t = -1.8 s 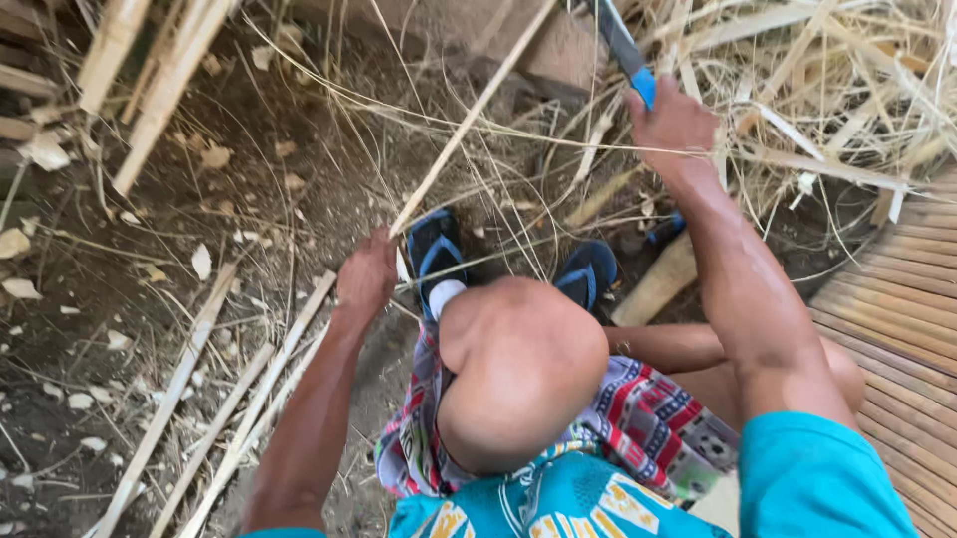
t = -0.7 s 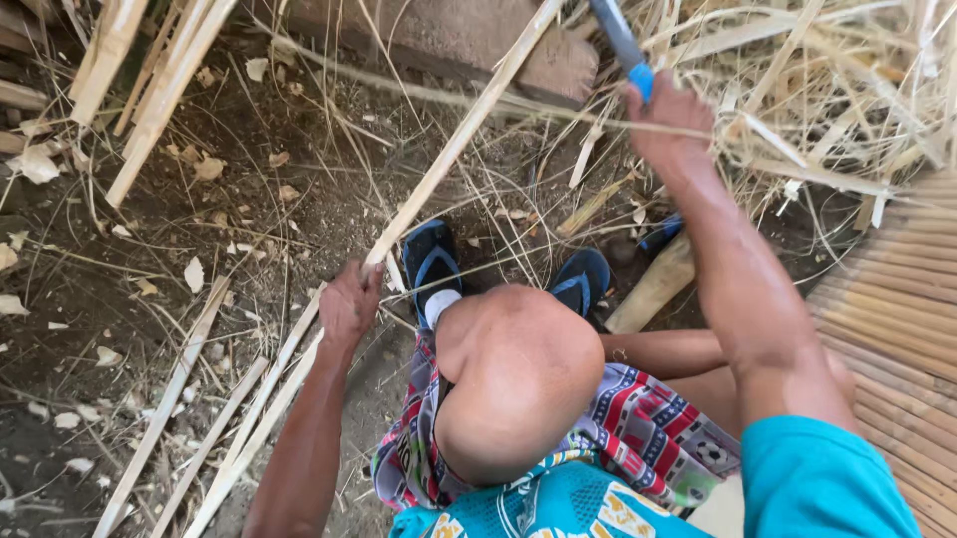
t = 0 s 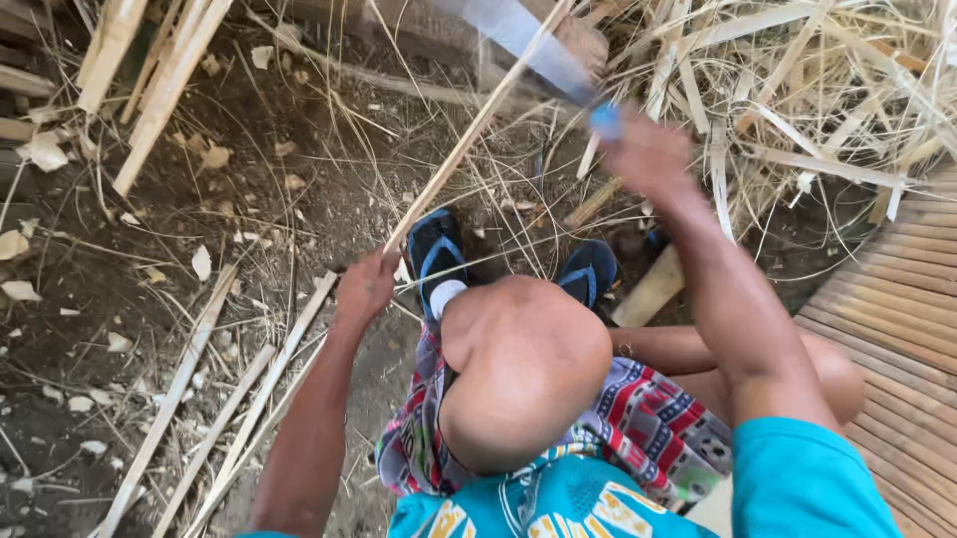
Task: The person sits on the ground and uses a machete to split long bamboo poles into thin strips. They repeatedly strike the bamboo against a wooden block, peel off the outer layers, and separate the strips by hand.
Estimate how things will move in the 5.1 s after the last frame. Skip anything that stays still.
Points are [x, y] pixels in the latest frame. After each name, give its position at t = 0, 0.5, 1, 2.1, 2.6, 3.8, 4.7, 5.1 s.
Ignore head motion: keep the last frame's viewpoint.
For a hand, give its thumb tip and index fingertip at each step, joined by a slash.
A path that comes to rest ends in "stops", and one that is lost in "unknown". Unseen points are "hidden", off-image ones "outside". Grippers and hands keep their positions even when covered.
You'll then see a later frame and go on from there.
machete with blue handle: [538, 52] [518, 69] [499, 78] [561, 43] [665, 13] outside [430, 133] [531, 62]
thin green-backed bamboo strip: [389, 248] [392, 255] [410, 214] [423, 218] [416, 216] [415, 213] [375, 240] [377, 251]
left hand: [396, 261]/[397, 265] [385, 275]/[380, 265] [462, 156]/[452, 134] [427, 215]/[434, 221] [429, 229]/[413, 210] [418, 213]/[418, 200] [404, 210]/[394, 199] [394, 246]/[381, 241]
right hand: [607, 130]/[607, 128] [584, 161]/[604, 160] [552, 152]/[579, 157] [605, 136]/[626, 142] [662, 64]/[687, 79] [680, 51]/[704, 68] [496, 200]/[525, 186] [558, 140]/[588, 138]

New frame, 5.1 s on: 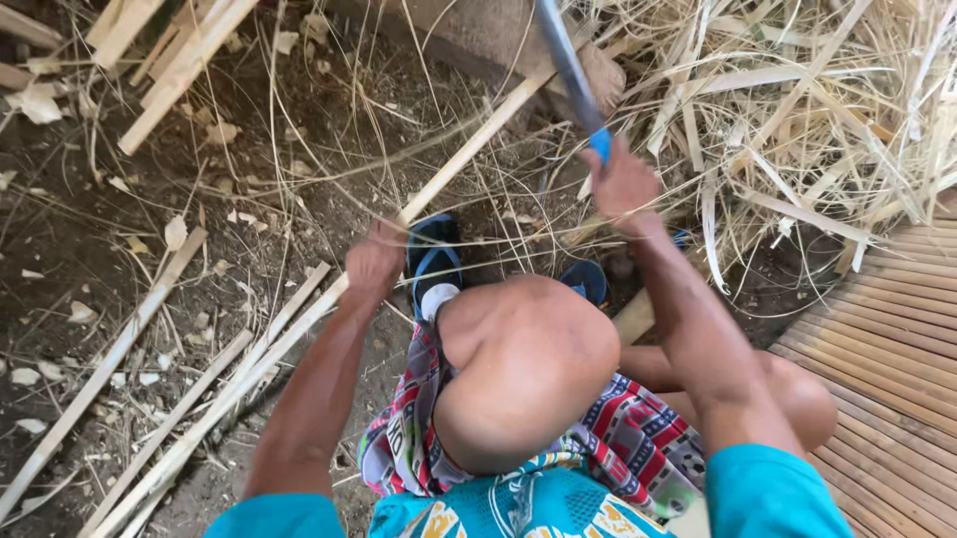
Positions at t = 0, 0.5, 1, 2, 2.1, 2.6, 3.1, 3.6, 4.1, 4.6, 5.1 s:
machete with blue handle: [571, 72] [635, 46] [682, 46] [595, 66] [595, 67] [477, 158] [495, 143] [587, 57] [472, 103] [468, 111] [479, 21]
thin green-backed bamboo strip: [389, 236] [422, 231] [408, 221] [420, 224] [417, 230] [412, 221] [409, 225] [388, 257] [237, 353] [217, 409] [218, 384]
left hand: [407, 233]/[394, 226] [433, 221]/[425, 228] [426, 217]/[412, 237] [418, 227]/[409, 224] [420, 225]/[411, 226] [414, 228]/[413, 232] [414, 223]/[409, 216] [457, 201]/[442, 164] [333, 252]/[337, 218] [309, 319]/[297, 309] [315, 121]/[313, 53]
right hand: [587, 149]/[614, 152] [637, 113]/[657, 128] [665, 85]/[676, 113] [617, 139]/[644, 148] [612, 137]/[633, 151] [553, 213]/[578, 206] [561, 214]/[584, 219] [618, 146]/[645, 147] [528, 173]/[545, 158] [475, 151]/[485, 164] [489, 109]/[498, 123]

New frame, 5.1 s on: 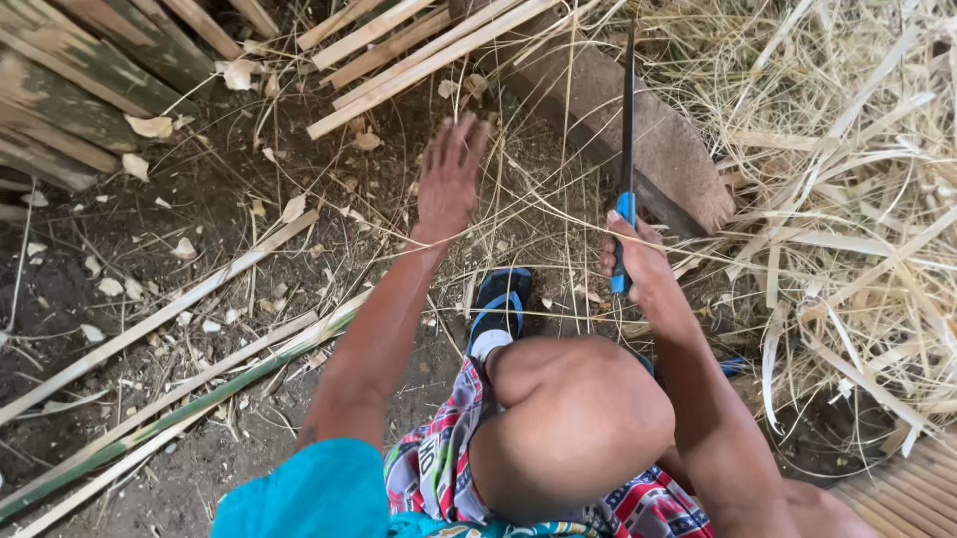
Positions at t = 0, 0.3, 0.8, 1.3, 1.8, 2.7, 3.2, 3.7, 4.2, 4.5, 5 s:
machete with blue handle: [628, 142] [645, 129] [652, 149] [640, 153] [639, 160] [752, 246] [700, 207] [698, 233] [700, 229] [704, 232] [850, 321]
bunch of thin bamboo shavings: [501, 157] [493, 120] [534, 105] [534, 105] [563, 141] [649, 212] [626, 212] [604, 248] [581, 270] [555, 263] [874, 138]
left hand: [454, 174]/[478, 123] [497, 149]/[492, 134] [539, 127]/[529, 72] [534, 122]/[469, 90] [561, 160]/[556, 140] [649, 216]/[637, 222] [614, 217]/[616, 212] [596, 248]/[596, 245] [552, 314]/[582, 275] [552, 268]/[561, 270] [855, 163]/[865, 171]
right hand: [611, 213]/[613, 227] [621, 203]/[623, 215] [622, 224]/[624, 236] [609, 226]/[614, 234] [612, 229]/[613, 238] [714, 321]/[726, 304] [704, 280]/[705, 286] [692, 323]/[691, 330] [691, 313]/[685, 324] [691, 320]/[686, 332] [765, 377]/[750, 377]

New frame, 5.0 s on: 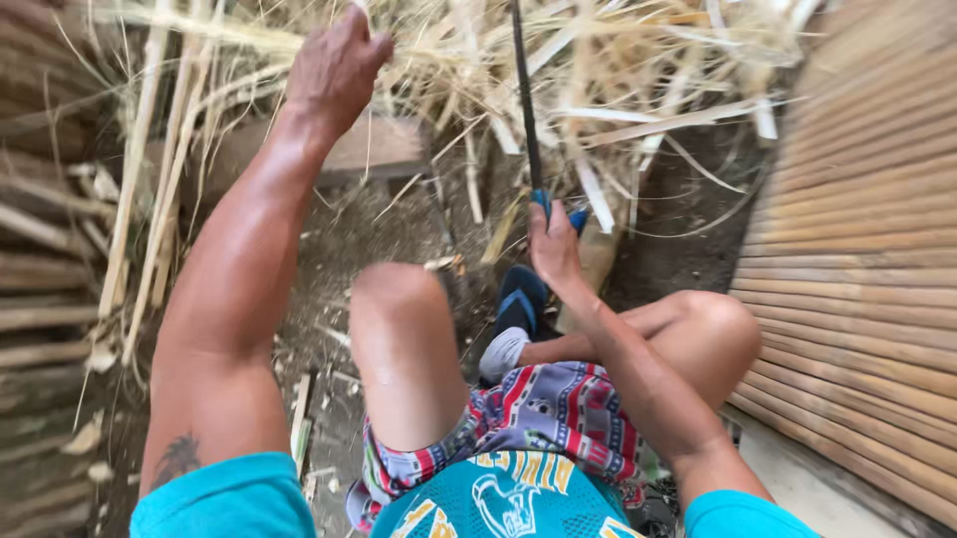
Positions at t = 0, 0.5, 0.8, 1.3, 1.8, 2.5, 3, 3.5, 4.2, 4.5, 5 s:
machete with blue handle: [529, 120] [519, 214] [498, 180] [432, 169] [343, 174] [313, 162] [299, 151] [263, 159] [141, 195] [142, 179] [141, 172]
bunch of thin bamboo shavings: [351, 37] outside hidden hidden hidden hidden hidden hidden hidden hidden hidden
wide pale bamboo slat: outside outside outside outside outside outside outside outside outside outside [18, 77]
left hand: [367, 58]/[379, 54] outside [576, 104]/[578, 90] [353, 160]/[346, 142] [294, 263]/[283, 247] [219, 248]/[226, 242] [226, 238]/[235, 237] [189, 248]/[193, 242] [91, 252]/[80, 255] [133, 219]/[121, 228] [109, 228]/[98, 229]
right hand: [532, 209]/[536, 216] [541, 251]/[552, 257] [520, 235]/[531, 238] [475, 223]/[487, 230] [389, 228]/[411, 229] [363, 211]/[381, 196] [338, 202]/[359, 190] [309, 216]/[332, 204] [210, 232]/[235, 221] [204, 215]/[227, 205] [200, 207]/[218, 201]

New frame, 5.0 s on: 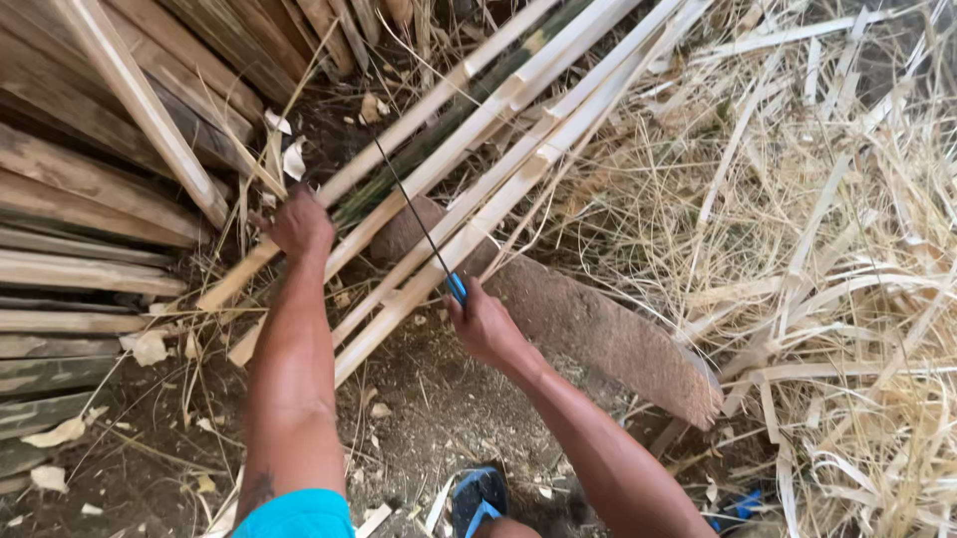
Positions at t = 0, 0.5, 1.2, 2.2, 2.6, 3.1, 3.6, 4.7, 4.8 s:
machete with blue handle: [420, 221] [497, 206] [740, 409] [710, 387] [690, 391] [667, 376] [549, 411] [516, 415] [544, 393]
wide pale bamboo slat: [426, 105] [461, 166] outside outside outside outside outside outside outside
left hand: [315, 199]/[302, 189] [328, 188]/[307, 209] [717, 407]/[756, 382] [529, 475]/[501, 461] [532, 488]/[504, 472] [534, 492]/[509, 469] [522, 499]/[492, 483] [530, 504]/[500, 487] [519, 504]/[491, 485]
right hand: [448, 297]/[459, 291] [509, 321]/[506, 313] [705, 496]/[709, 498] [708, 488]/[728, 470] [691, 492]/[713, 471] [687, 478]/[702, 460] [613, 495]/[637, 477] [595, 490]/[621, 469] [638, 452]/[644, 439]

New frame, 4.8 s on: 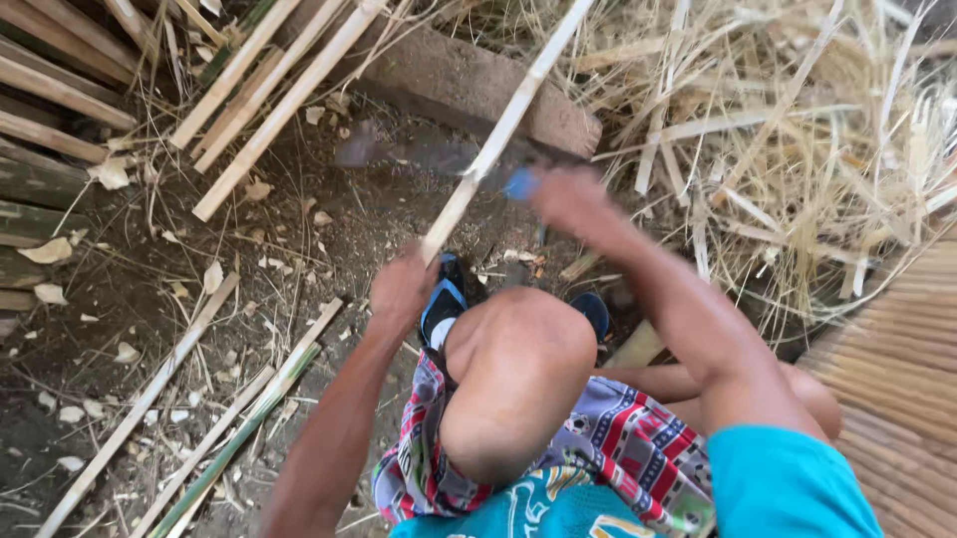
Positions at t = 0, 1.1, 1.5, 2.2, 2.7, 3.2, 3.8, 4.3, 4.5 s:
machete with blue handle: [446, 161] [458, 149] [483, 104] [482, 102] [478, 104] [487, 104] [446, 139] [519, 95] [417, 189]
wide pale bamboo slat: [465, 191] [478, 191] [458, 188] [452, 197] [458, 188] [458, 183] [450, 207] [450, 200] [441, 204]
left hand: [440, 260]/[416, 255] [424, 290]/[405, 277] [416, 273]/[394, 267] [433, 261]/[404, 249] [431, 259]/[407, 248] [431, 257]/[401, 252] [440, 258]/[414, 251] [437, 252]/[412, 237] [438, 234]/[415, 230]
right hand: [529, 196]/[536, 190] [503, 214]/[527, 209] [523, 164]/[547, 173] [515, 172]/[527, 181] [514, 171]/[537, 181] [521, 177]/[540, 169] [502, 216]/[525, 197] [540, 164]/[563, 157] [498, 219]/[515, 200]

